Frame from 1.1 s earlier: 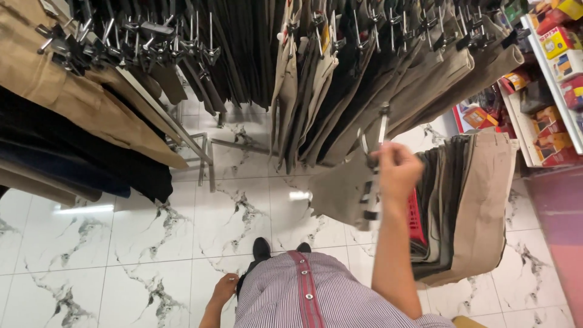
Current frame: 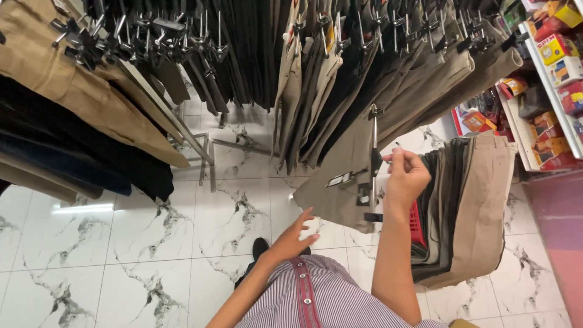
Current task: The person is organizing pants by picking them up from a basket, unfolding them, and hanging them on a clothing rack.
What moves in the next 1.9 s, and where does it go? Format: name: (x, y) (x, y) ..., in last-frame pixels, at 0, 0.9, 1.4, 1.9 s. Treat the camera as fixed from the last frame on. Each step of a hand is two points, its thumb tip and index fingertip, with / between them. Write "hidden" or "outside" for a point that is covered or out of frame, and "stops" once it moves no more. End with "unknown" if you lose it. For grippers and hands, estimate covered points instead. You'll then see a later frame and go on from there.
left hand: (318, 239)/(311, 210) (246, 262)/(245, 261) (242, 267)/(243, 269) (237, 281)/(240, 282)
right hand: (389, 151)/(384, 153) (390, 147)/(381, 154) (411, 145)/(402, 152) (400, 150)/(395, 154)

